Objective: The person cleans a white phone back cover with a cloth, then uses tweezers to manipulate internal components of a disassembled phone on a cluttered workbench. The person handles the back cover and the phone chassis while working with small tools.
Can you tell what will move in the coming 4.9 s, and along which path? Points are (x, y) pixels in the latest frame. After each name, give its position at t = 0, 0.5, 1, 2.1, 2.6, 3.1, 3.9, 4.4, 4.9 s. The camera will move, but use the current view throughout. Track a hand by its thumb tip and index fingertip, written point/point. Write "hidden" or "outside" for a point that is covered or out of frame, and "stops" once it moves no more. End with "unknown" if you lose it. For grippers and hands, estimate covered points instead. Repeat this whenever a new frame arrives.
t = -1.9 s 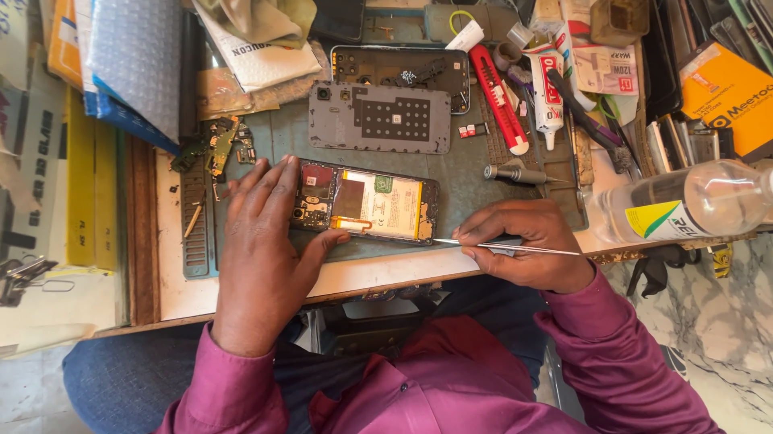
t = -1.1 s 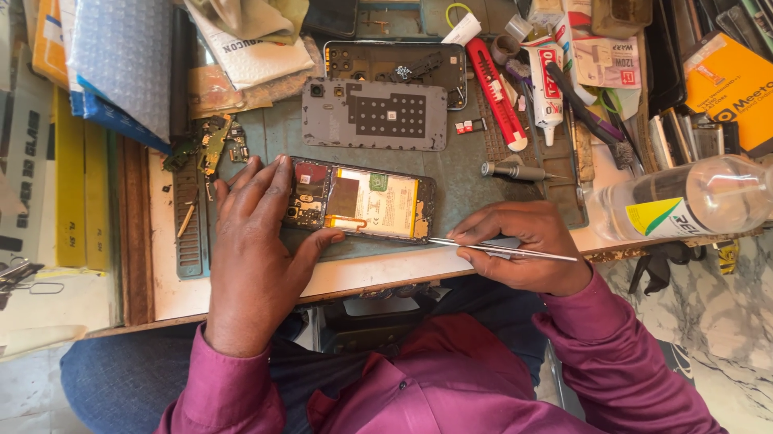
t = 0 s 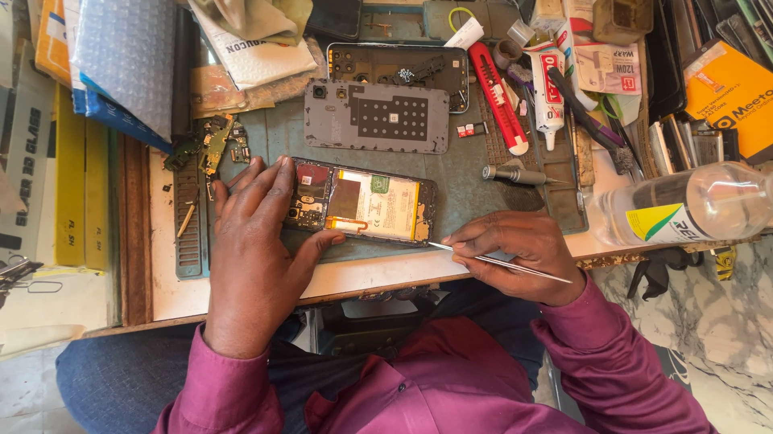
metal tweezers: (500, 263) (499, 261) (488, 275) (484, 285) (496, 281) (496, 268) (486, 264) (479, 268) (493, 259)
left hand: (335, 234)/(286, 162) (335, 235)/(286, 161) (335, 232)/(286, 160) (409, 255)/(407, 212) (416, 236)/(412, 233) (391, 229)/(384, 228) (322, 225)/(269, 165) stops
right hand: (458, 260)/(466, 252) (458, 259)/(464, 250) (447, 260)/(456, 256) (448, 262)/(455, 258) (458, 264)/(470, 256) (456, 262)/(463, 248) (444, 260)/(452, 252) (436, 264)/(442, 257) (447, 261)/(462, 252)

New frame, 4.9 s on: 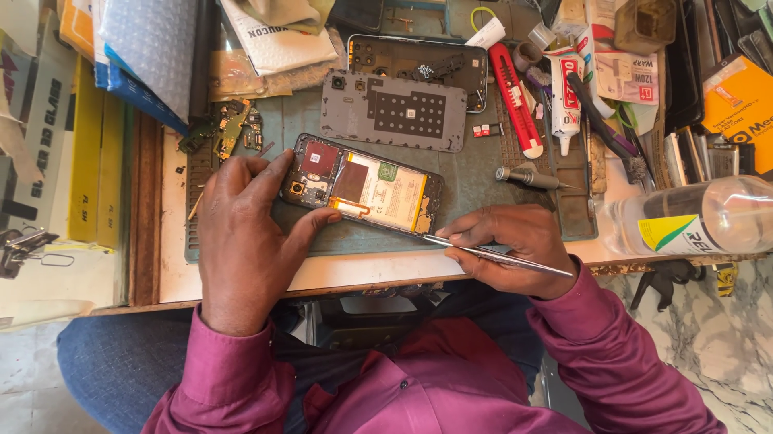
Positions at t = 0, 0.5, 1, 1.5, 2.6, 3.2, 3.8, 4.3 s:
metal tweezers: (498, 257) (487, 263) (463, 266) (446, 258) (478, 255) (473, 249) stops
right hand: (452, 256)/(468, 248) (441, 260)/(457, 252) (420, 257)/(429, 251) (403, 255)/(420, 246) (430, 253)/(452, 249) (426, 248)/(445, 243) (423, 247)/(443, 239) (420, 248)/(440, 245)

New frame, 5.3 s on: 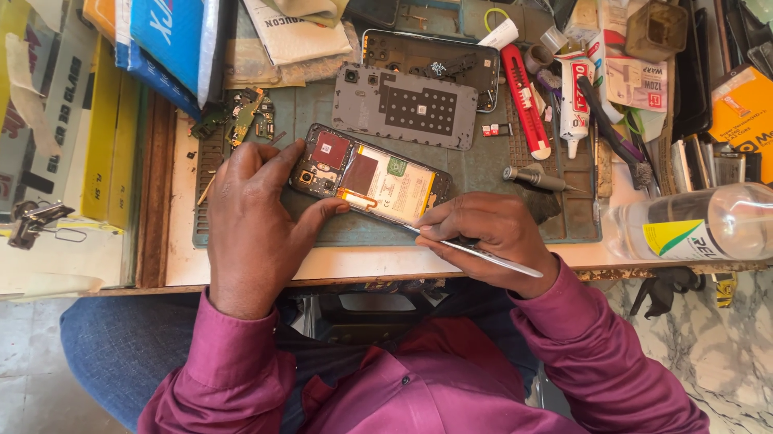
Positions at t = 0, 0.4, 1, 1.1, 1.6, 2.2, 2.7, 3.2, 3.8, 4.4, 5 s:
metal tweezers: (473, 251) (476, 250) (474, 253) (471, 257) (486, 259) (484, 257) (487, 257) (491, 256) (477, 257) (483, 261) (484, 259)

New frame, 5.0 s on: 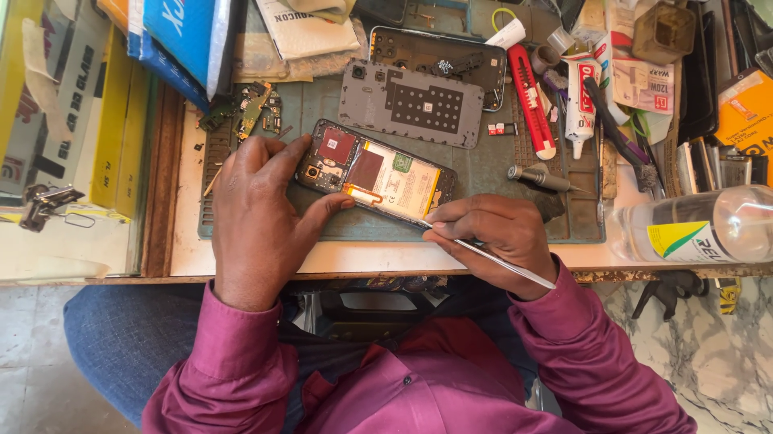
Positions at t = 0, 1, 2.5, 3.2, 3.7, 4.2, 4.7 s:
metal tweezers: (488, 254) (484, 259) (485, 243) (484, 244) (482, 252) (475, 248) (472, 251)
left hand: (347, 202)/(305, 136) (347, 201)/(304, 137) (393, 257)/(372, 249) (331, 194)/(300, 144) (334, 196)/(302, 145) stops
right hand: (431, 238)/(449, 236) (430, 232)/(443, 229) (431, 242)/(439, 222) (428, 240)/(439, 226) (424, 237)/(437, 229) (420, 240)/(434, 224) (418, 238)/(430, 224)

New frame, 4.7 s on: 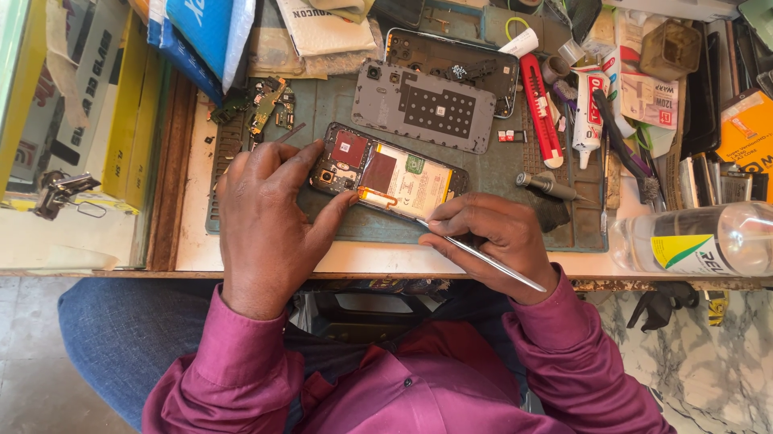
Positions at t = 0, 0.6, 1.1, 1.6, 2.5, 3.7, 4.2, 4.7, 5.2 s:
metal tweezers: (481, 256) (481, 255) (492, 251) (508, 270) (504, 228) (474, 238) stops
left hand: (349, 198)/(318, 143) (365, 202)/(344, 151) (406, 211)/(400, 209) (417, 316)/(393, 294) (402, 348)/(380, 296) (315, 173)/(297, 179) stops
right hand: (427, 241)/(440, 227) (429, 240)/(439, 227) (432, 232)/(449, 221) (443, 288)/(458, 263) (456, 233)/(456, 208) (433, 234)/(449, 230) (429, 236)/(444, 228) stops

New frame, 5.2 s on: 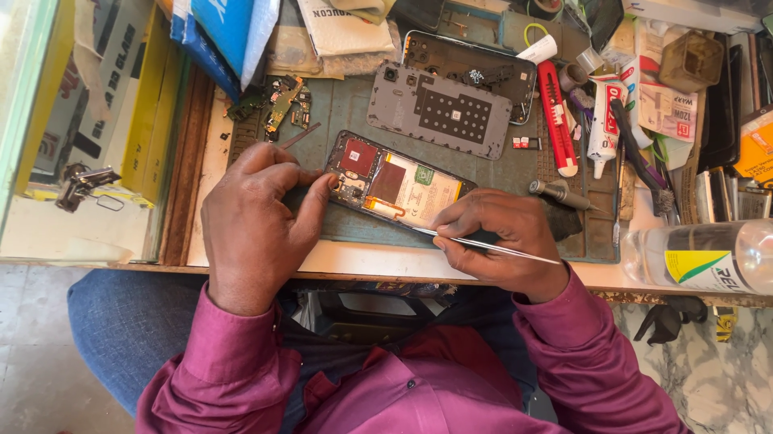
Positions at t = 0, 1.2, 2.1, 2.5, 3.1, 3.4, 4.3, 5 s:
metal tweezers: (488, 246) (480, 255) (485, 244) (487, 255) (482, 254) (487, 262) (480, 251) (483, 253)

